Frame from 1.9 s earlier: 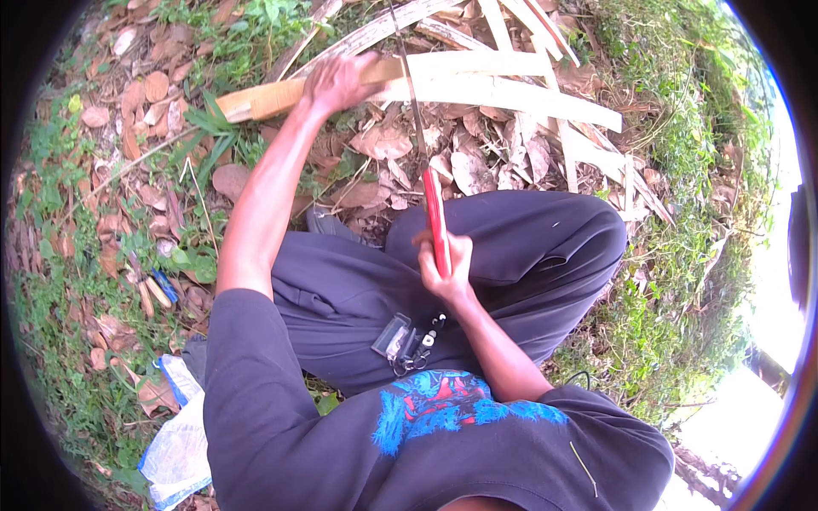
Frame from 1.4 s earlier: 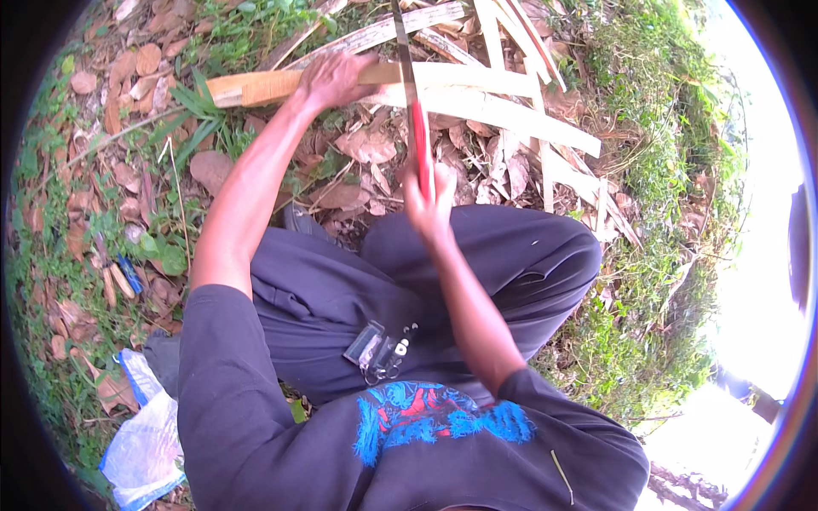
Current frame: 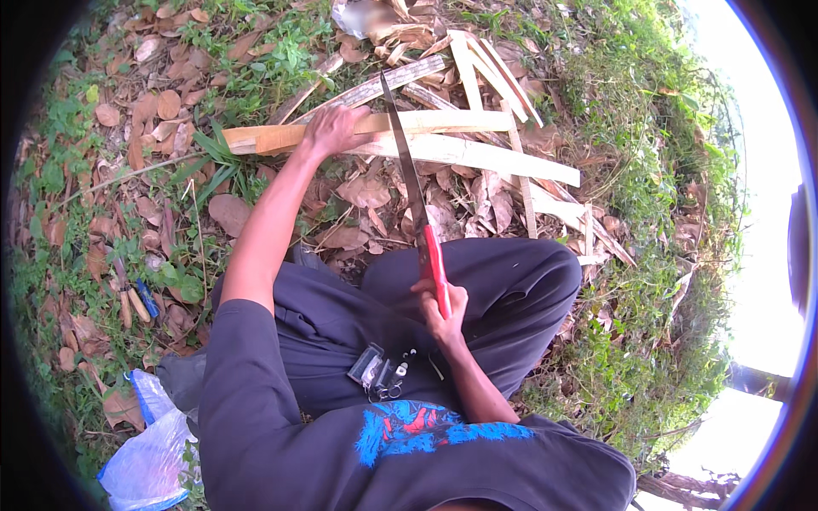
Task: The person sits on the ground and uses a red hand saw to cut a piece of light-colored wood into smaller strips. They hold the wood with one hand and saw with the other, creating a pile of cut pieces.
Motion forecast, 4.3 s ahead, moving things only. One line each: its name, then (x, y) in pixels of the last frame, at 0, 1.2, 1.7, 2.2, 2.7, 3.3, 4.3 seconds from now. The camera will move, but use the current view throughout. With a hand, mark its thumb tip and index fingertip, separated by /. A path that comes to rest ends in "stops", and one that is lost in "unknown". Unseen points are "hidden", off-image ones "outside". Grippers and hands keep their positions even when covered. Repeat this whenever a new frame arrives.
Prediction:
hand saw with red handle: (419, 211) (496, 200) (494, 214) (444, 194) (405, 212) (397, 192) (396, 184)
left hand: (378, 138)/(361, 119) (355, 140)/(347, 124) (355, 150)/(351, 130) (354, 146)/(343, 116) (361, 145)/(345, 119) (367, 142)/(347, 119) (356, 146)/(343, 124)
right hand: (427, 296)/(416, 289) (498, 301)/(482, 290) (495, 310)/(475, 298) (454, 293)/(438, 285) (421, 300)/(406, 295) (405, 274)/(401, 272) (403, 266)/(400, 266)

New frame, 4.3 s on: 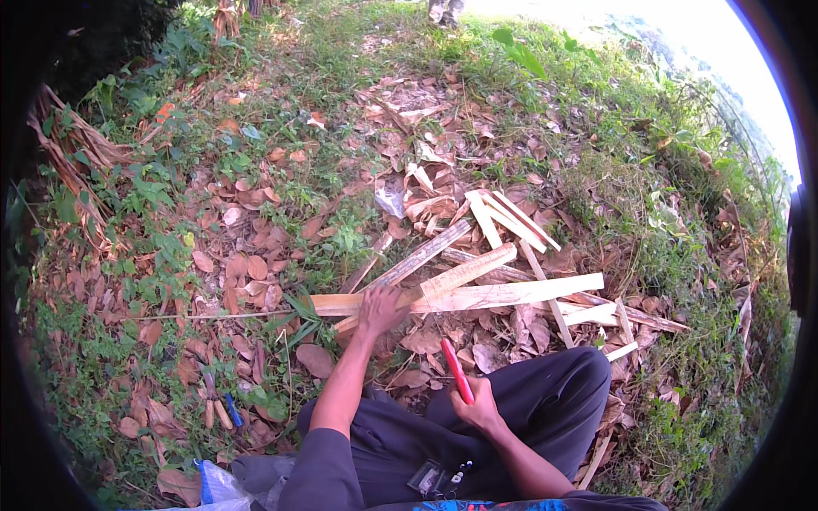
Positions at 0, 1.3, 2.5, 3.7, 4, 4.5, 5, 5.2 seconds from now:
hand saw with red handle: (441, 332) (440, 328) (450, 366) (445, 344) (452, 369) (436, 331) (435, 329) (446, 361)
right hand: (454, 393)/(453, 394) (454, 392)/(452, 391) (464, 434)/(460, 434) (457, 405)/(456, 405) (461, 438)/(461, 435) (448, 391)/(447, 393) (445, 386)/(445, 386) (453, 426)/(450, 426)

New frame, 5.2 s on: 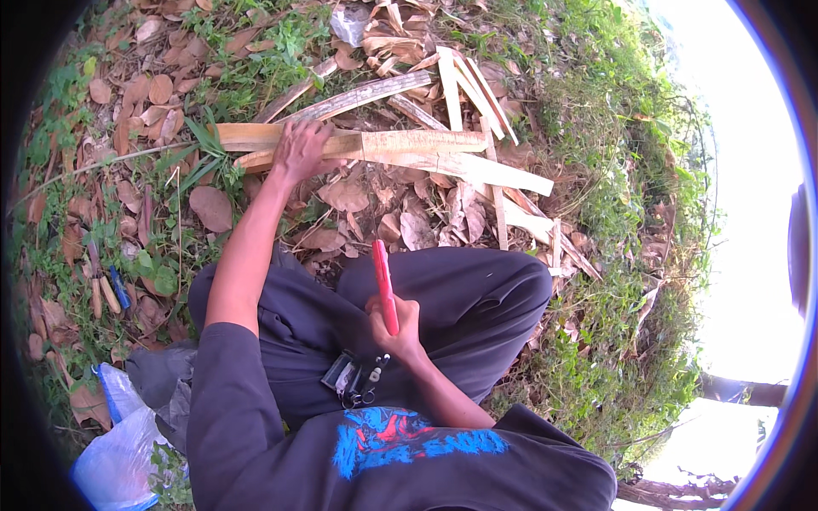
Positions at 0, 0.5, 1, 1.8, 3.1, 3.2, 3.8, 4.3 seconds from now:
hand saw with red handle: (376, 227) (371, 210) (371, 186) (365, 164) (376, 191) (375, 170) (380, 222) (370, 147)
left hand: (340, 161)/(329, 125) (349, 157)/(330, 127) (350, 158)/(336, 123) (349, 155)/(333, 121) (345, 151)/(336, 120) (349, 149)/(340, 118) (345, 148)/(334, 117) (354, 151)/(339, 118)
right hand: (374, 311)/(371, 310) (370, 296)/(362, 294) (379, 265)/(371, 266) (373, 234)/(363, 242) (385, 269)/(376, 275) (386, 243)/(377, 249) (379, 280)/(373, 285) (374, 227)/(374, 235)

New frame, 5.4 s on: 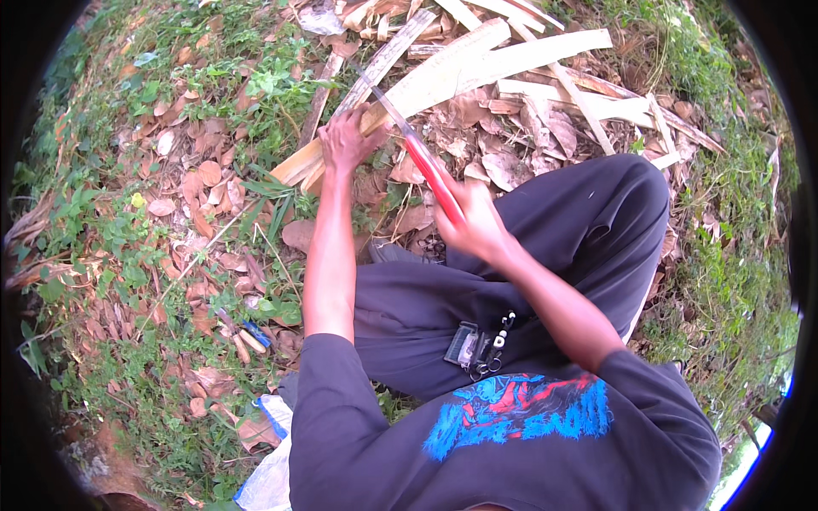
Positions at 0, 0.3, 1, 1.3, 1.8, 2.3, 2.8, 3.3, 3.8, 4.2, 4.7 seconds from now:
hand saw with red handle: (408, 134) (439, 184) (429, 178) (419, 162) (432, 160) (457, 176) (534, 144) (571, 151) (554, 149) (479, 165) (412, 160)
short light-colored wood strip: (396, 98) (394, 102) (392, 102) (393, 105) (398, 106) (398, 104) (389, 126) (376, 129) (386, 128) (353, 107) (364, 109)
left hand: (387, 129)/(364, 106) (385, 133)/(361, 109) (382, 132)/(359, 109) (388, 132)/(364, 107) (395, 128)/(368, 102) (401, 121)/(372, 95) (392, 143)/(371, 124) (380, 149)/(354, 136) (385, 149)/(362, 138) (348, 127)/(332, 112) (367, 122)/(345, 107)
right hand: (438, 212)/(436, 200) (467, 255)/(457, 238) (451, 248)/(437, 226) (455, 233)/(448, 228) (474, 232)/(472, 242) (502, 258)/(492, 261) (571, 273)/(556, 270) (602, 275)/(587, 268) (588, 275)/(574, 270) (532, 270)/(520, 270) (470, 238)/(459, 243)

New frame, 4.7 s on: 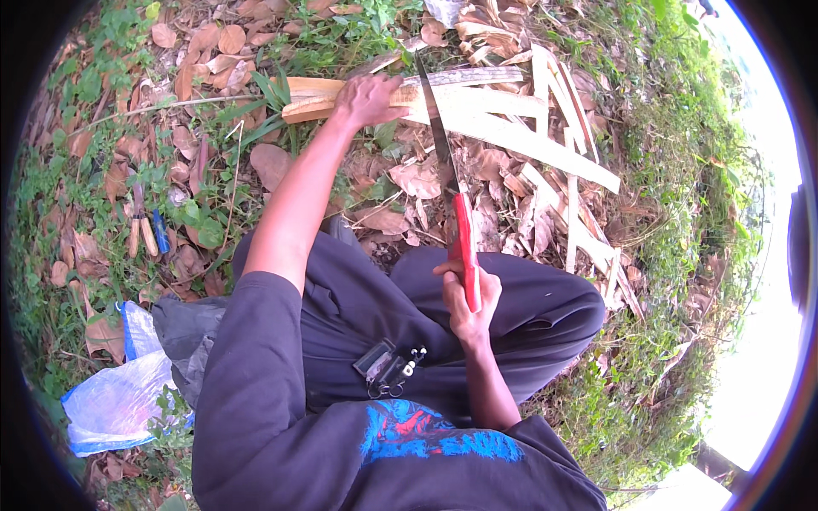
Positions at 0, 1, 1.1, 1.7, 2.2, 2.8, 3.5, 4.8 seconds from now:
hand saw with red handle: (450, 179) (438, 216) (439, 140) (434, 178) (426, 190) (430, 132) (435, 102) (436, 117)
right hand: (452, 274)/(439, 272) (426, 299)/(424, 293) (425, 221)/(427, 218) (427, 257)/(426, 255) (414, 264)/(411, 254) (414, 216)/(413, 211) (416, 191)/(414, 192) (421, 184)/(418, 187)

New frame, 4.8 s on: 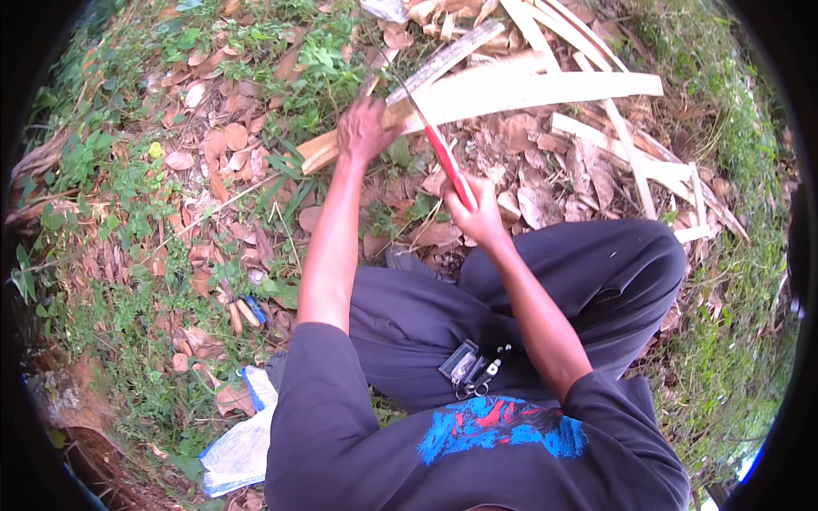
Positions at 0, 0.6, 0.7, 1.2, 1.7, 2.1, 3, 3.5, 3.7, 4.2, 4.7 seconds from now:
hand saw with red handle: (426, 124) (405, 123) (408, 129) (438, 147) (410, 141) (418, 160) (406, 159) (411, 199) (405, 155) (410, 163) (408, 154)
short light-colored wood strip: (415, 105) (414, 112) (414, 112) (424, 111) (427, 113) (430, 114) (420, 108) (427, 102) stops
left hand: (403, 129)/(379, 112) (415, 166)/(412, 164) (415, 172)/(418, 176) (479, 224)/(460, 214) (438, 212)/(435, 214) (436, 234)/(438, 230) (417, 242)/(422, 241) (419, 285)/(421, 276) (415, 240)/(418, 241) (415, 238)/(420, 239) (409, 219)/(411, 215)
right hand: (444, 194)/(443, 197) (413, 214)/(418, 188) (433, 215)/(433, 191) (495, 105)/(491, 67) (463, 111)/(479, 82) (446, 86)/(475, 101) (441, 86)/(453, 95) (442, 86)/(461, 88) (442, 87)/(462, 96) (445, 84)/(463, 95) (448, 93)/(460, 102)

